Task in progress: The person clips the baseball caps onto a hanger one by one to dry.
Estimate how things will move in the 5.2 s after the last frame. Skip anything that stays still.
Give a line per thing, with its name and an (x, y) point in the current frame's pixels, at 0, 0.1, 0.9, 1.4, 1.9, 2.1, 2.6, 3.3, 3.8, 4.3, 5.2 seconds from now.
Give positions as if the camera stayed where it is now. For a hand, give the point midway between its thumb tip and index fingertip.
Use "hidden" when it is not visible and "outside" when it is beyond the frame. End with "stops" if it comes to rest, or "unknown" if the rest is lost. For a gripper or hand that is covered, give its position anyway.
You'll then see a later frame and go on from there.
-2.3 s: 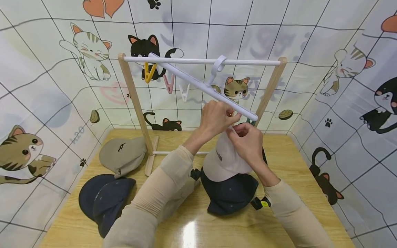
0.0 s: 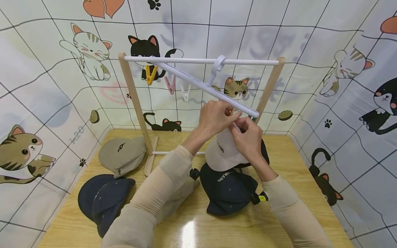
pale pink baseball cap: (225, 150) (225, 150) (226, 143) (231, 139) (232, 144) (232, 144) (232, 145) (235, 144) (228, 147) stops
left hand: (236, 115) (236, 115) (238, 106) (237, 108) (236, 112) (234, 113) (230, 120) (222, 136) (218, 140) (223, 165) (240, 200)
right hand: (234, 124) (234, 123) (234, 117) (236, 119) (237, 122) (237, 123) (239, 126) (243, 133) (250, 148) (251, 154) (243, 151)

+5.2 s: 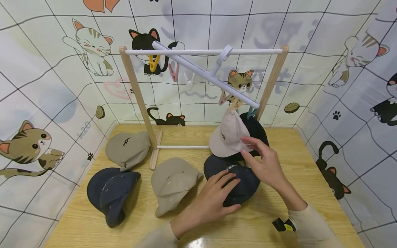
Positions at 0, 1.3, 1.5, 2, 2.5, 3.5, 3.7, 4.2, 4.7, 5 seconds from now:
dark navy cap with white lettering: (233, 180) (231, 178) (230, 176) (228, 174) (228, 172) (225, 180) (221, 176) (212, 168) (203, 156) (191, 138)
left hand: (243, 193) (245, 191) (241, 189) (240, 187) (237, 180) (219, 163) (211, 159) (199, 149) (189, 134) (179, 124)
right hand: (245, 145) (229, 115) (229, 111) (227, 104) (224, 100) (224, 96) (224, 95) stops

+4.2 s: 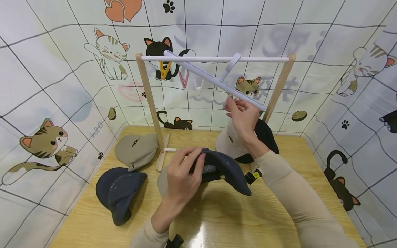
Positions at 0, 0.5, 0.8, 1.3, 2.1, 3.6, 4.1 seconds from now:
dark navy cap with white lettering: (219, 169) (210, 157) (199, 139) (199, 135) (201, 134) (214, 122) (214, 125)
left hand: (207, 151) (198, 135) (188, 125) (188, 120) (193, 116) (210, 108) (213, 107)

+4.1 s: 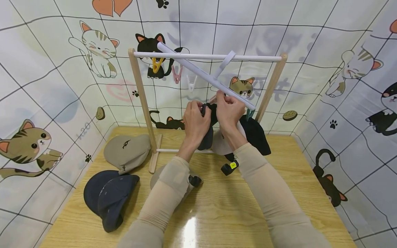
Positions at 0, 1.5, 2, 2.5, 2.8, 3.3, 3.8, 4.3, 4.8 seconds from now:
dark navy cap with white lettering: (209, 125) (211, 126) (212, 126) (213, 128) (216, 127) (217, 126) (224, 127) (230, 129) (230, 129)
left hand: (207, 106) (209, 105) (212, 103) (214, 104) (216, 105) (217, 107) (214, 114) (201, 128) (193, 148)
right hand: (220, 96) (219, 94) (219, 95) (219, 96) (219, 96) (224, 99) (226, 99) (226, 97) (229, 99)

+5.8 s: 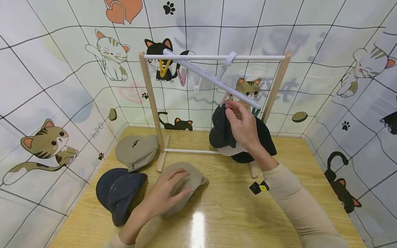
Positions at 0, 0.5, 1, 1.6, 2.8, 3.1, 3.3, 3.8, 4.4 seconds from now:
beige baseball cap: (183, 185) (183, 185) (183, 179) (182, 178) (181, 177) (181, 177) (181, 177) (180, 176) (186, 173)
left hand: (192, 183) (196, 195) (195, 193) (193, 192) (197, 192) (197, 191) (195, 191) (193, 185) (187, 160)
right hand: (230, 106) (212, 102) (201, 89) (195, 84) (193, 81) (194, 83) (193, 86) (190, 92) (192, 96)

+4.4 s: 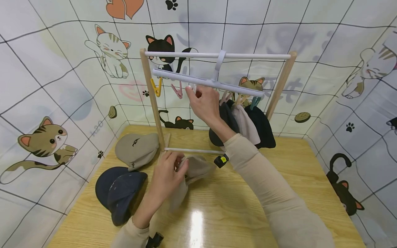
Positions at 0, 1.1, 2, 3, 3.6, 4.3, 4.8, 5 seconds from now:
beige baseball cap: (188, 176) (191, 141) (189, 134) (193, 130) stops
left hand: (188, 161) (185, 125) (180, 118) (186, 112) (186, 110) (187, 109) stops

